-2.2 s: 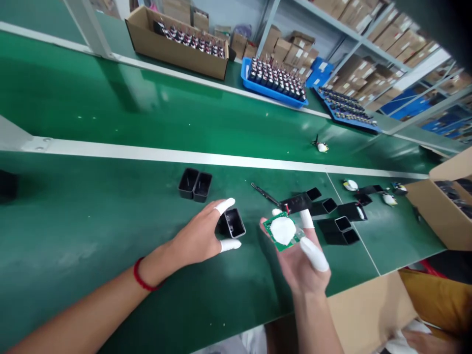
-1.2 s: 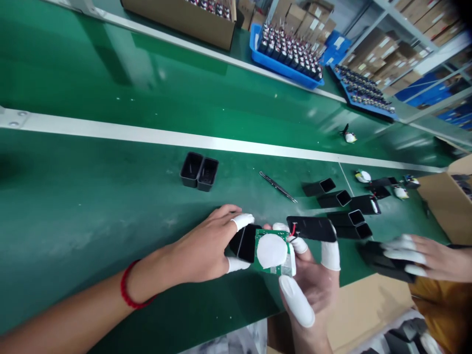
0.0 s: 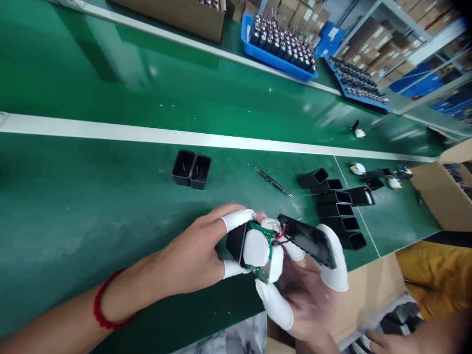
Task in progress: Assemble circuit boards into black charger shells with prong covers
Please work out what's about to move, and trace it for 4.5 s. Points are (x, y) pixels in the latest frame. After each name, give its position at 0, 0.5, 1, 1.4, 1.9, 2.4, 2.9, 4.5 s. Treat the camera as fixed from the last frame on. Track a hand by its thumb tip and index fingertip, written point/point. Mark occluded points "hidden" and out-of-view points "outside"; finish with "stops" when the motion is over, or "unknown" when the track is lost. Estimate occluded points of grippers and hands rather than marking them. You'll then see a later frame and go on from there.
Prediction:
black charger shell: (237, 243) (238, 244) (236, 246) (238, 250) (240, 248) (241, 247) (239, 240) (282, 252)
circuit board with prong cover: (260, 250) (260, 250) (258, 252) (257, 254) (255, 245) (253, 244) (251, 237) (280, 218)
left hand: (253, 260)/(265, 224) (251, 260)/(264, 226) (250, 261)/(267, 227) (248, 264)/(266, 233) (250, 259)/(261, 227) (243, 250)/(257, 224) (243, 247)/(248, 218) (275, 269)/(289, 222)

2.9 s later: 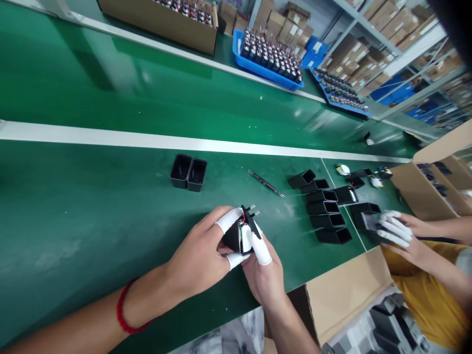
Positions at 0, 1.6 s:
black charger shell: (235, 237) (274, 245)
circuit board with prong cover: (246, 234) (272, 214)
left hand: (238, 244)/(243, 216) (269, 262)/(279, 217)
right hand: (253, 233)/(239, 226) (292, 242)/(271, 239)

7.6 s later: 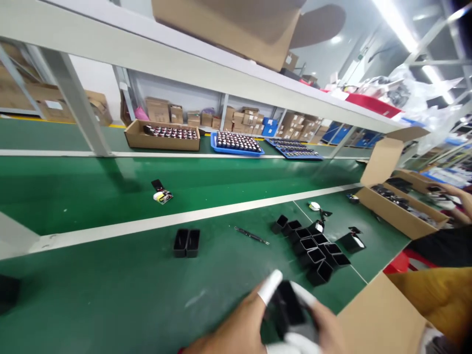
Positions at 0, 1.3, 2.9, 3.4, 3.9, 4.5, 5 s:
black charger shell: (279, 313) (200, 275) (204, 286) (198, 288) stops
black charger shell: (292, 304) (218, 252) stops
left hand: (281, 335)/(272, 276) (201, 283)/(199, 257) (213, 309)/(208, 259) (211, 310)/(212, 258) (212, 310)/(212, 258) (214, 306)/(214, 260) (213, 310)/(214, 262)
right hand: (273, 324)/(274, 284) (225, 274)/(229, 243) (229, 312)/(273, 241) unknown

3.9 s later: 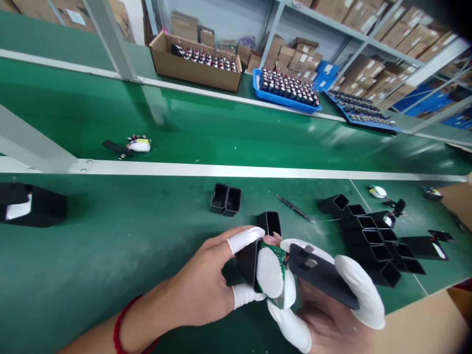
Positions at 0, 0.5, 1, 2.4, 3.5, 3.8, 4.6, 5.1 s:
left hand: (266, 294)/(273, 236) (268, 291)/(273, 237) (267, 295)/(271, 239) (262, 289)/(268, 239) (262, 287)/(267, 241) (262, 288)/(267, 240) (265, 294)/(271, 245) (270, 303)/(273, 241)
right hand: (282, 304)/(328, 266) (278, 300)/(327, 260) (273, 305)/(339, 262) (275, 300)/(324, 268) (281, 298)/(310, 262) (279, 300)/(312, 256) unknown

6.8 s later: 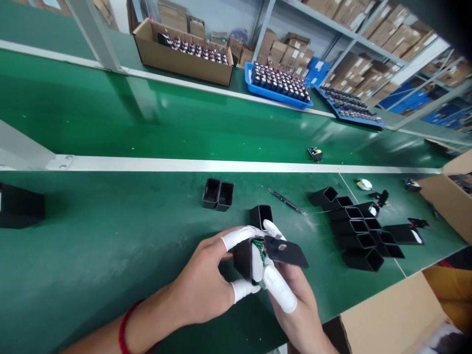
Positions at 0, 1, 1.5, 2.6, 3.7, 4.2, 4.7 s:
black charger shell: (244, 260) (245, 259) (245, 261) (294, 262) (289, 297) (280, 287) (280, 287)
circuit board with prong cover: (261, 261) (260, 259) (260, 260) (314, 253) (304, 287) (294, 278) (294, 281)
left hand: (261, 285)/(264, 236) (255, 278)/(252, 239) (255, 278)/(250, 239) (245, 277)/(252, 243) (323, 332)/(305, 305) (306, 317)/(301, 288) (305, 315)/(298, 281)
right hand: (264, 273)/(270, 231) (265, 261)/(253, 256) (265, 262)/(252, 252) (297, 279)/(309, 261) (328, 324)/(341, 304) (309, 316)/(315, 286) (323, 318)/(332, 292)

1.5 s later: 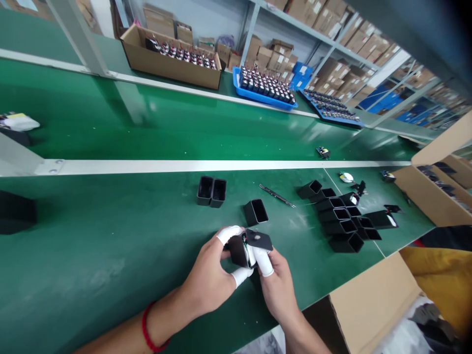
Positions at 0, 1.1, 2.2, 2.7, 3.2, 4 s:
black charger shell: (238, 251) (284, 249) (276, 272) (269, 266) (270, 267) (295, 258)
circuit board with prong cover: (252, 249) (300, 239) (289, 264) (281, 258) (282, 261) (299, 224)
left hand: (248, 266)/(242, 231) (240, 268)/(245, 235) (306, 300)/(291, 280) (292, 290)/(287, 267) (292, 288)/(285, 261) (292, 291)/(271, 223)
right hand: (256, 249)/(245, 243) (287, 264)/(296, 245) (310, 292)/(316, 269) (295, 289)/(297, 260) (307, 291)/(311, 263) (307, 253)/(294, 242)

